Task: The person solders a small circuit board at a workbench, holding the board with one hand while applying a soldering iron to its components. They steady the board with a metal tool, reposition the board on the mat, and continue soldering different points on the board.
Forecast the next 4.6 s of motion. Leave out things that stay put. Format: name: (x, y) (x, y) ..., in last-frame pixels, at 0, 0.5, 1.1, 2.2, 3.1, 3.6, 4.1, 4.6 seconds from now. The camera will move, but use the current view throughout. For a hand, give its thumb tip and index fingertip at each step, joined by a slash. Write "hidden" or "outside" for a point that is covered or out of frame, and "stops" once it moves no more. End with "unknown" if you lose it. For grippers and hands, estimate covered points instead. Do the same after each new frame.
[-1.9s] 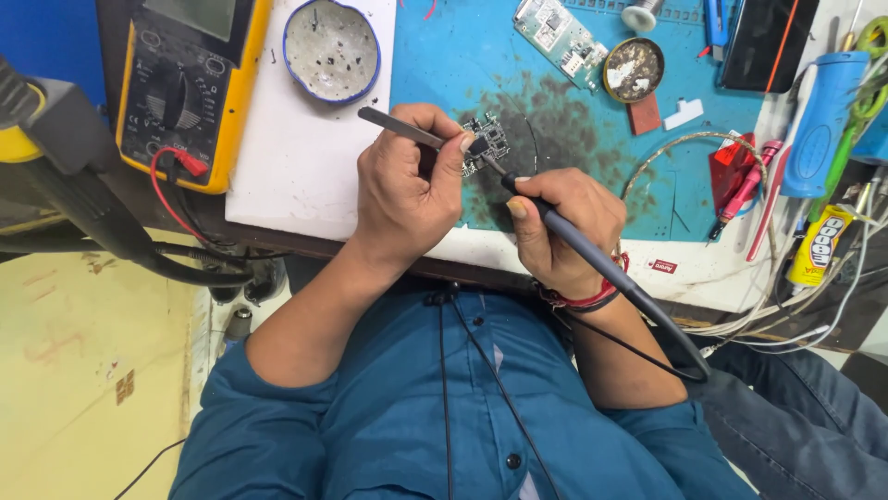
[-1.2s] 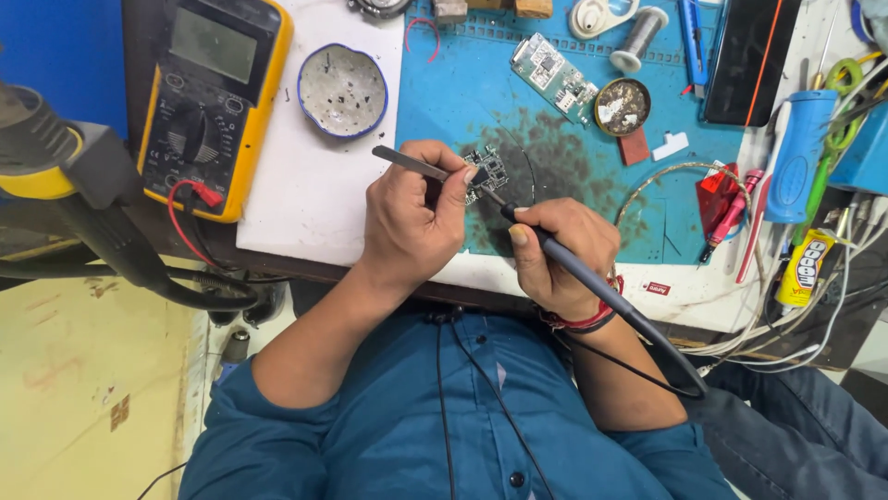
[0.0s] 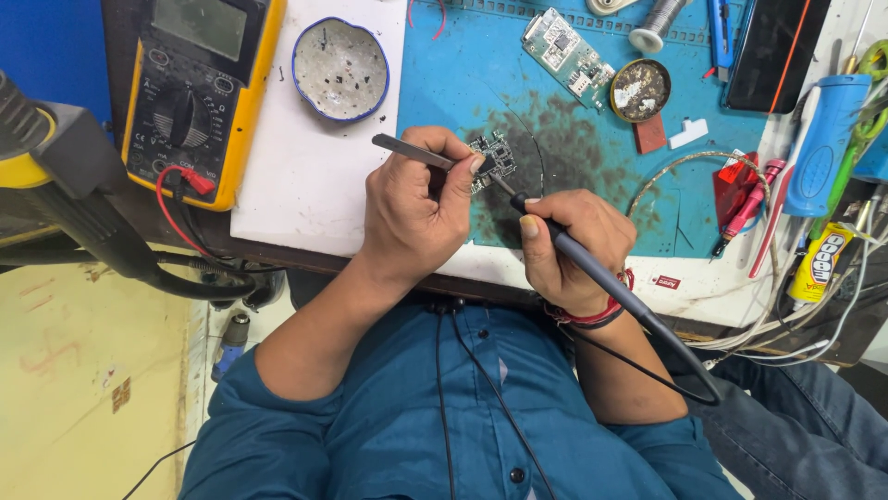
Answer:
gray soldering iron: (594, 268) (586, 270) (583, 277) (580, 292) (577, 286) stops
metal tweezers: (423, 156) (417, 160) (414, 168) (414, 184) (406, 174) stops
small dark circuit board: (491, 158) (484, 163) (481, 170) (480, 186) (475, 178) stops
left hand: (476, 155)/(458, 152) (470, 160)/(452, 157) (467, 167)/(449, 167) (466, 182)/(449, 183) (460, 172)/(442, 172) stops
right hand: (524, 210)/(535, 207) (519, 212)/(531, 209) (516, 218)/(527, 215) (516, 233)/(526, 230) (511, 222)/(522, 220) stops

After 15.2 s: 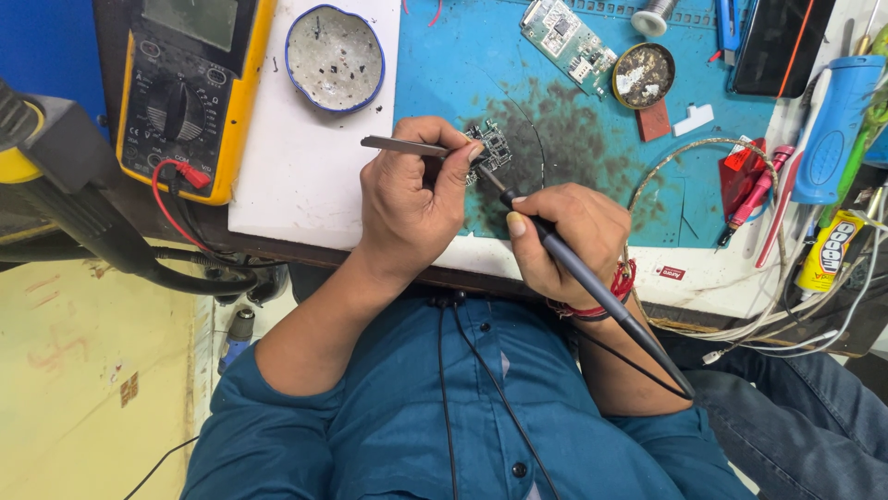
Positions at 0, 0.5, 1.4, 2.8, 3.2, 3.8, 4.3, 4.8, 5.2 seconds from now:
metal tweezers: (419, 149) (416, 149) (393, 151) (399, 150) stops
left hand: (475, 144)/(457, 141) (473, 143)/(454, 140) (452, 148)/(433, 142) (456, 147)/(437, 141) stops

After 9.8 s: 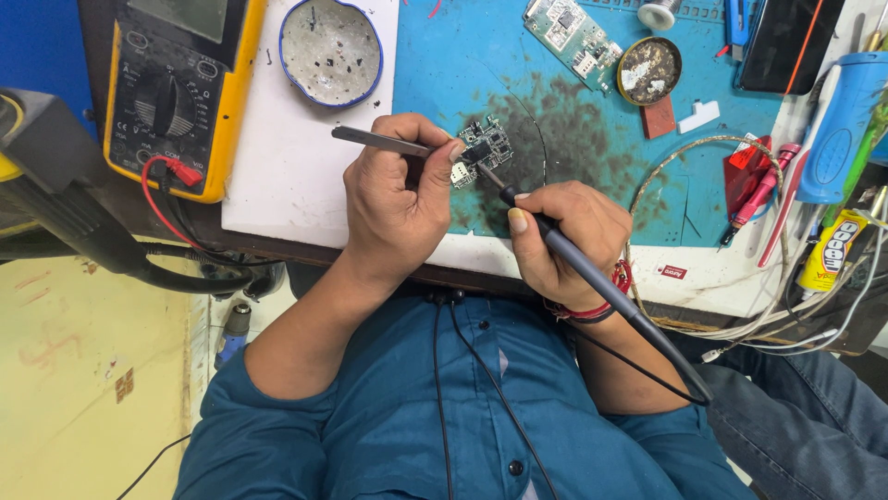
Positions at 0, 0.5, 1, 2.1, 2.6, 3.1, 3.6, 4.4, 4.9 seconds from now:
left hand: (457, 144)/(435, 138) (457, 142)/(435, 136) (458, 144)/(437, 138) (458, 145)/(437, 139) (461, 150)/(440, 144) (467, 151)/(448, 148) stops
right hand: (515, 203)/(528, 202) (516, 201)/(529, 200) (517, 203)/(530, 202) (521, 202)/(533, 203) (536, 205)/(560, 187) (527, 206)/(542, 202) stops

